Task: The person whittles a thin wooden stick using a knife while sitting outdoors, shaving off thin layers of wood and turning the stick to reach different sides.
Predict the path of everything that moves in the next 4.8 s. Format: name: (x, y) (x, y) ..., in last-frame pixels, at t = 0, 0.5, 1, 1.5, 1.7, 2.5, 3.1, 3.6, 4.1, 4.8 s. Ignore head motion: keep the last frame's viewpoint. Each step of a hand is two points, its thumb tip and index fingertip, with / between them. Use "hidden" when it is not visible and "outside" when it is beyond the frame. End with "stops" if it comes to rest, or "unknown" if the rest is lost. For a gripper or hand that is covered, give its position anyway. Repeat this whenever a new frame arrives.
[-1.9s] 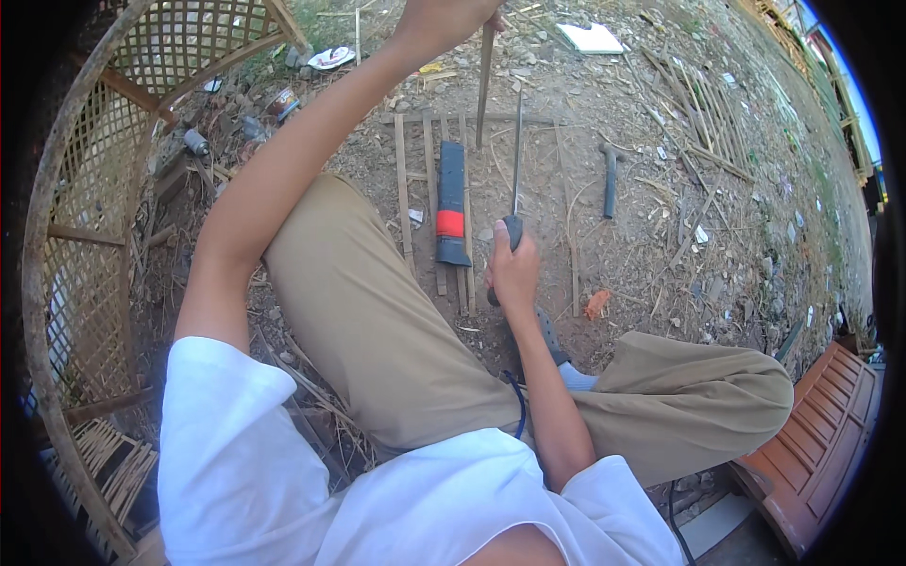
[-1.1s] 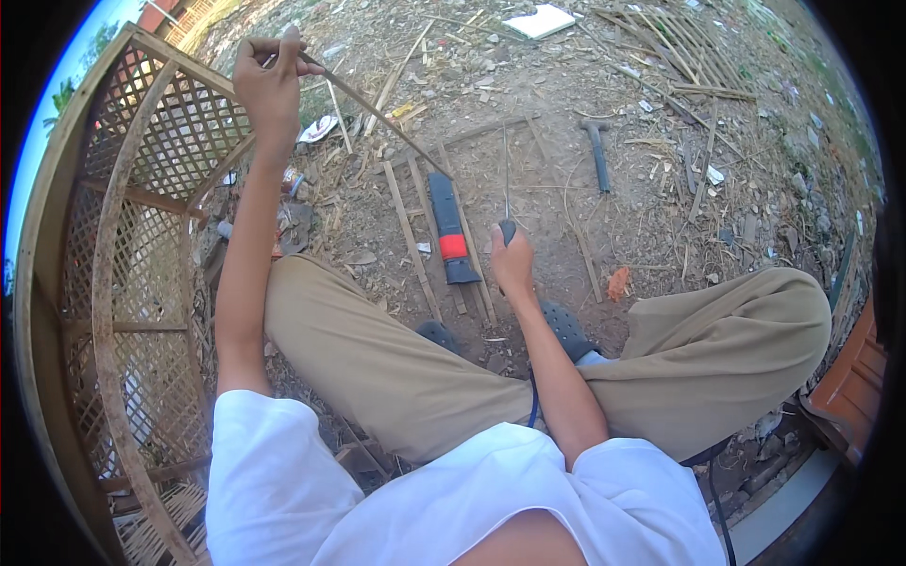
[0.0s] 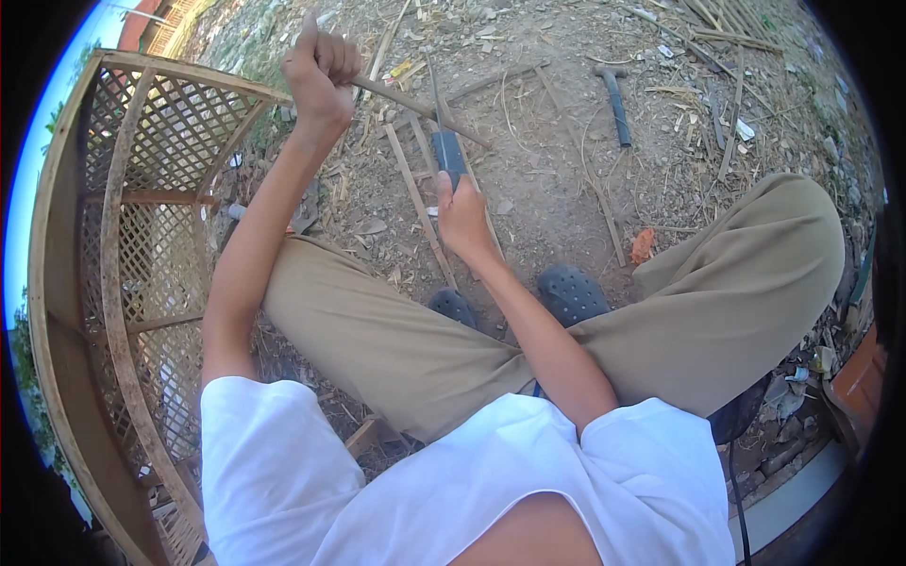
long knife with dark handle: (442, 141) (402, 125) (402, 127) (392, 124) (444, 158) (464, 164) (464, 154) (468, 161) (417, 138) (389, 141)
thin flat wooden stick: (389, 93) (382, 100) (398, 96) (393, 97) (384, 99) (387, 89) (374, 85) (377, 93) (385, 103) (367, 110)
left hand: (310, 18)/(316, 71) (294, 34)/(300, 81) (308, 22)/(309, 71) (302, 25)/(301, 68) (296, 27)/(297, 67) (305, 15)/(316, 48) (307, 4)/(321, 41) (311, 19)/(319, 59) (326, 17)/(331, 62) (314, 46)/(313, 85)
right hand: (441, 173)/(450, 191) (410, 176)/(424, 189) (401, 168)/(416, 181) (406, 170)/(420, 185) (440, 186)/(451, 201) (465, 186)/(471, 203) (459, 169)/(460, 192) (457, 178)/(461, 203) (417, 161)/(425, 180) (395, 176)/(409, 193)

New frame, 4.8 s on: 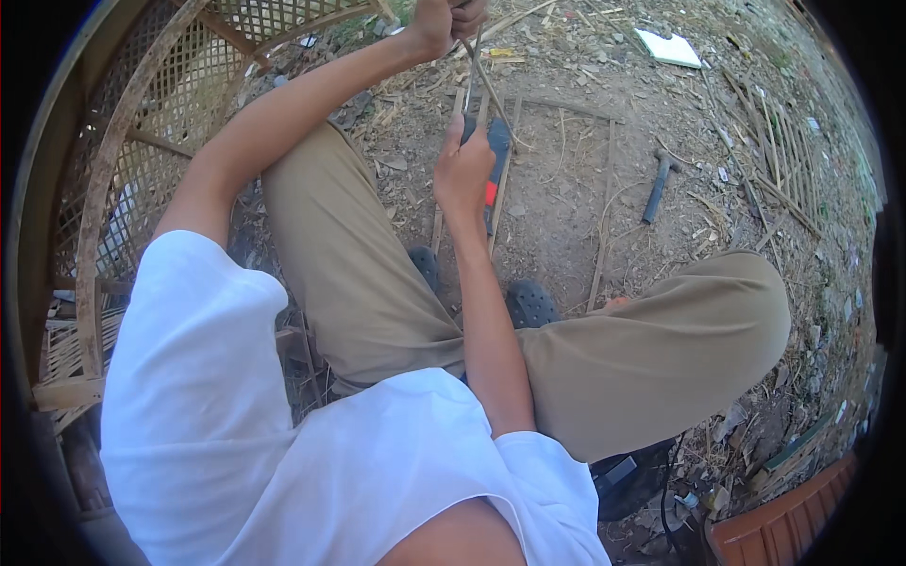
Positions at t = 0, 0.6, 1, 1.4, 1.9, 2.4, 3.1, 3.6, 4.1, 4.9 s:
long knife with dark handle: (471, 92) (495, 108) (486, 108) (516, 153) (516, 126) (498, 97) (511, 121) (514, 169) (509, 127) (521, 150)
thin flat wooden stick: (473, 57) (480, 53) (464, 56) (469, 48) (479, 48) (479, 47) (498, 60) (487, 55) (482, 56) (506, 72)
left hand: outside/(447, 8) outside/(461, 6) outside/(447, 5) outside/(446, 5) outside outside outside/(478, 8) outside/(464, 1) outside/(445, 3) (507, 43)/(475, 14)
right hand: (459, 121)/(458, 143) (485, 135)/(484, 150) (476, 144)/(477, 160) (511, 169)/(499, 191) (509, 140)/(504, 168) (488, 121)/(489, 144) (499, 146)/(492, 172) (506, 182)/(502, 203) (501, 144)/(495, 168) (513, 160)/(505, 188)

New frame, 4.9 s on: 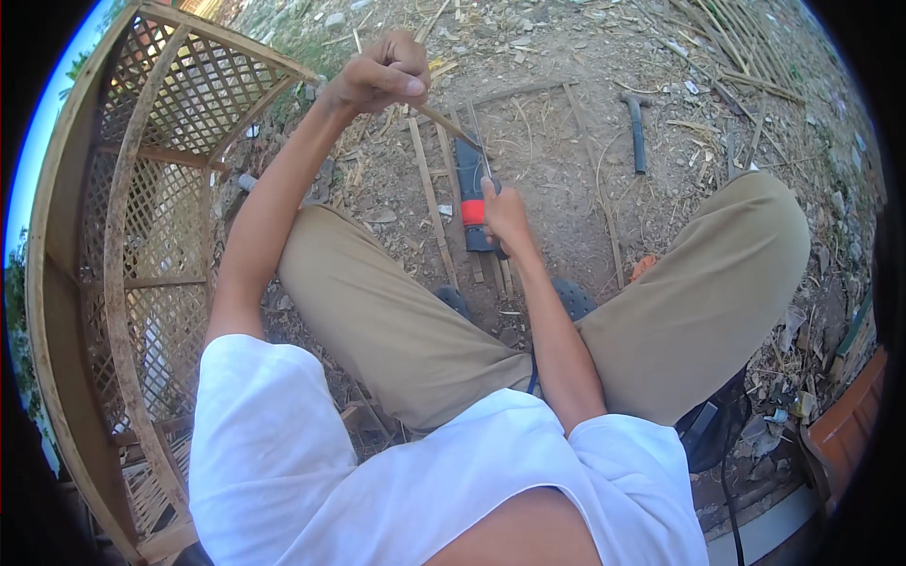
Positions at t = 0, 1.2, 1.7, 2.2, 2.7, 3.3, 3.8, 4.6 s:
long knife with dark handle: (486, 163) (426, 128) (453, 143) (477, 167) (496, 178) (475, 168) (452, 155) (454, 152)
thin flat wooden stick: (429, 112) (400, 99) (400, 89) (416, 93) (423, 89) (410, 95) stops
left hand: (414, 85)/(371, 67) (327, 16)/(324, 60) (343, 14)/(330, 55) (343, 12)/(334, 60) (355, 7)/(339, 53) (354, 4)/(339, 49) (342, 9)/(333, 50) (342, 12)/(326, 58)
right hand: (483, 175)/(488, 206) (431, 165)/(438, 187) (456, 183)/(466, 198) (467, 176)/(470, 196) (482, 183)/(484, 203) (470, 185)/(472, 205) (459, 175)/(462, 195) (451, 173)/(458, 189)

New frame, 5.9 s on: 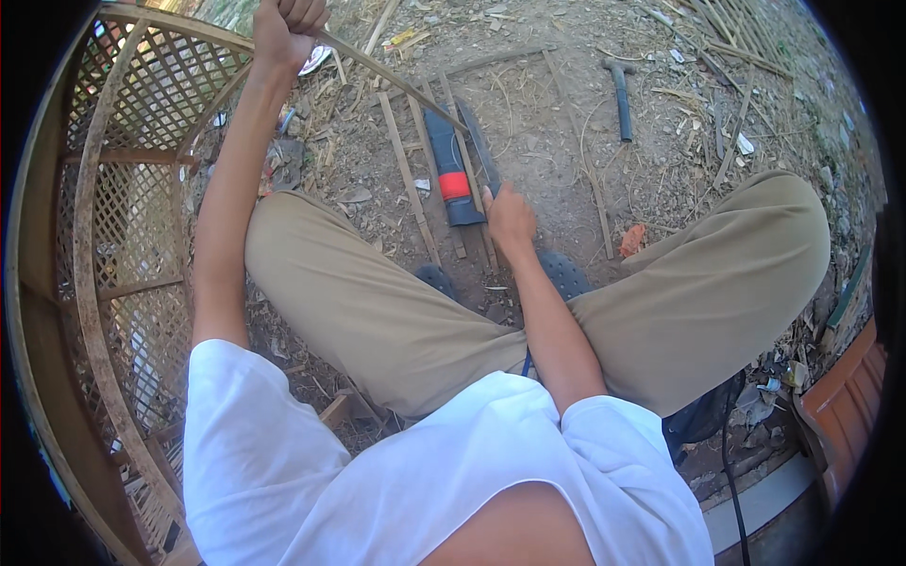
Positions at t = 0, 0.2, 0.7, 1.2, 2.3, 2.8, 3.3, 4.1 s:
long knife with dark handle: (483, 156) (502, 163) (517, 155) (513, 129) (318, 168) (254, 50) outside outside
thin flat wooden stick: (371, 64) (384, 55) (379, 55) (325, 33) (238, 248) (259, 166) outside (330, 4)
left hand: outside/(273, 21) outside/(290, 10) outside/(291, 11) outside/(200, 21) (293, 454)/(266, 406) (326, 320)/(295, 306) outside/(335, 33) (308, 68)/(311, 121)
right hand: (487, 188)/(506, 196) (498, 172)/(504, 190) (512, 162)/(510, 188) (507, 137)/(506, 157) (335, 233)/(372, 222) (263, 131)/(275, 130) outside outside

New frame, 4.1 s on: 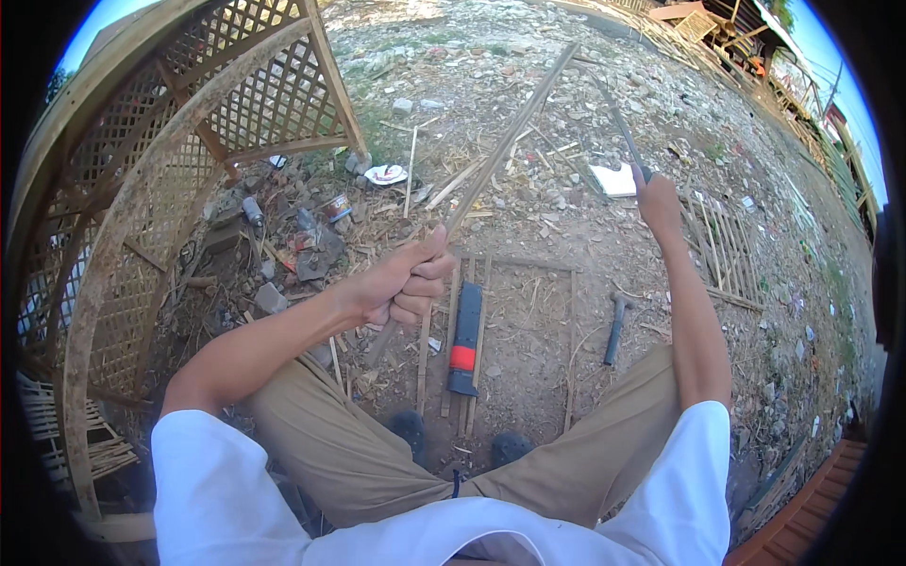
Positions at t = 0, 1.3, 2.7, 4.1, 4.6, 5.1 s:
long knife with dark handle: (628, 141) (533, 218) (603, 220) (570, 237) (614, 210) (522, 192)
thin flat wooden stick: (474, 191) (455, 297) (441, 278) (451, 256) (446, 245) (472, 274)
left hand: (429, 229)/(410, 274) (439, 296)/(419, 332) (414, 290)/(400, 291) (412, 266)/(410, 261) (423, 259)/(399, 283) (449, 283)/(424, 309)
right hand: (621, 165)/(635, 189) (558, 238)/(579, 247) (609, 242)/(631, 265) (595, 258)/(616, 272) (626, 227)/(649, 251) (561, 237)/(583, 244)

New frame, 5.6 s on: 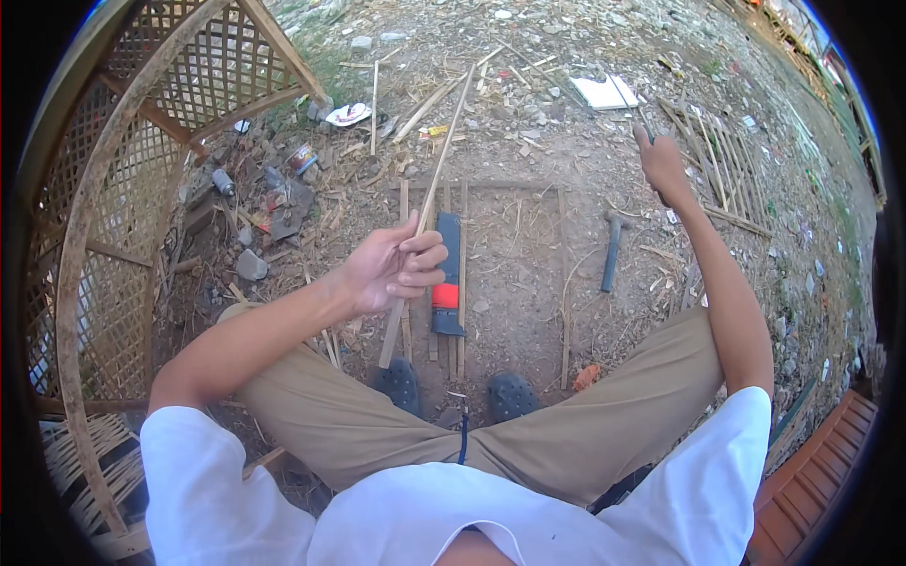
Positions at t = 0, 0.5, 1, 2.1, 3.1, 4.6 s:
long knife with dark handle: (641, 119) (454, 142) (622, 118) (487, 103) (395, 135) (519, 191)
thin flat wooden stick: (432, 195) (430, 183) (409, 210) hidden hidden hidden
left hand: (416, 209)/(403, 249) (433, 218)/(413, 251) (423, 214)/(415, 235) (261, 400)/(257, 404) (377, 170)/(379, 154) (380, 149)/(375, 150)
right hand: (637, 127)/(648, 155) (512, 166)/(547, 162) (624, 128)/(642, 153) (509, 122)/(544, 147) (415, 146)/(456, 152) (549, 222)/(593, 234)

